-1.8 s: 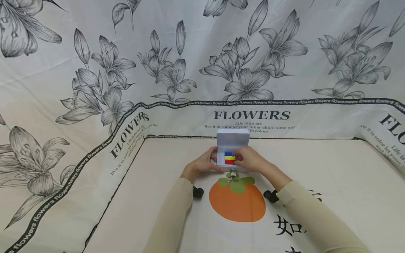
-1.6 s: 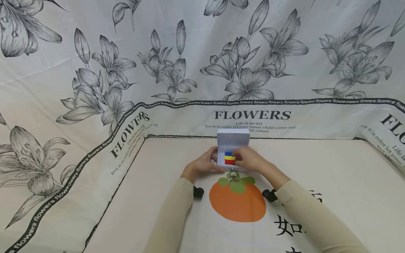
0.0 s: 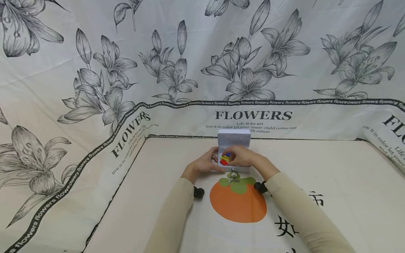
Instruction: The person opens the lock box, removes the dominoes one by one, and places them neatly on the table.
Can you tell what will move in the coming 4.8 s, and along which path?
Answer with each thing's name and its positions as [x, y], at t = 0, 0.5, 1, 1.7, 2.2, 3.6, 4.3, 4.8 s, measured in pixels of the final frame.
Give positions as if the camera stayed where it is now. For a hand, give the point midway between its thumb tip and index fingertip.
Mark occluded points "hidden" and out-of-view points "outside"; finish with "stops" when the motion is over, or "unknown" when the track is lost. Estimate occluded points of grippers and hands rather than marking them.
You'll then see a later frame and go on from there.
red domino: [224, 162] [223, 162] [223, 162] [223, 156] [228, 153] [248, 154] [256, 156] [257, 159]
right hand: [232, 161] [230, 162] [229, 163] [228, 157] [233, 155] [253, 156] [261, 159] [261, 160]

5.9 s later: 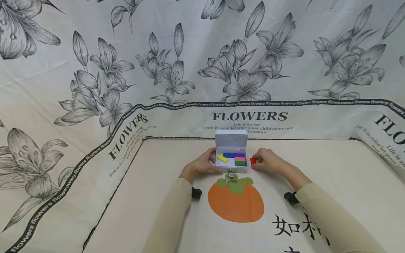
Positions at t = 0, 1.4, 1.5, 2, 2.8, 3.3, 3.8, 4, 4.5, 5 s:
right hand: [257, 164] [250, 158] [247, 158] [238, 158] [229, 158] [227, 158] [227, 160] stops

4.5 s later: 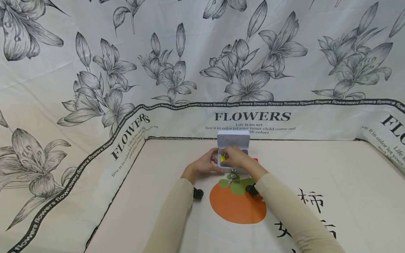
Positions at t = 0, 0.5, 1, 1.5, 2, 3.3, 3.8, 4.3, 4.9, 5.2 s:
yellow domino: [222, 159] [221, 159] [223, 156] [227, 154] [233, 154] [258, 157] [263, 159] stops
right hand: [227, 160] [226, 159] [227, 157] [232, 156] [238, 155] [262, 158] [267, 161] stops

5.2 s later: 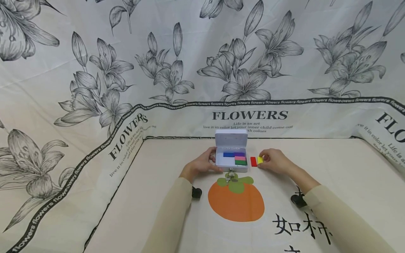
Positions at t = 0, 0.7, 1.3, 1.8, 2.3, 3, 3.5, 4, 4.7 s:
right hand: [263, 161] [264, 161] [266, 161] [263, 158] [251, 157] [238, 156] [235, 159] stops

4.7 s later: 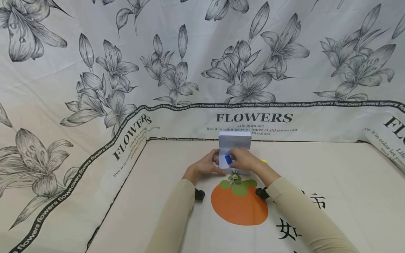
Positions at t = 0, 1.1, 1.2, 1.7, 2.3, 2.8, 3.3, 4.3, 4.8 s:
blue domino: [228, 160] [227, 159] [227, 159] [227, 159] [227, 157] [231, 155] [240, 156] [258, 159] [265, 162]
right hand: [236, 161] [233, 163] [233, 162] [232, 162] [232, 159] [236, 157] [244, 158] [263, 161] [269, 163]

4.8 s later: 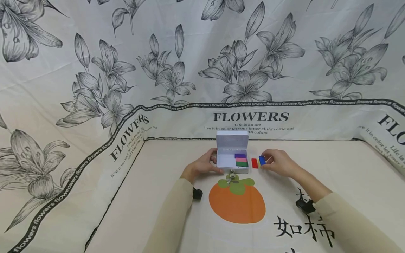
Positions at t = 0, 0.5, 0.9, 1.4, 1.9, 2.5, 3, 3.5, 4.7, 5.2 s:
right hand: [267, 162] [271, 163] [273, 164] [272, 163] [271, 163] [271, 159] [262, 158] [250, 158] [246, 163] [241, 163]

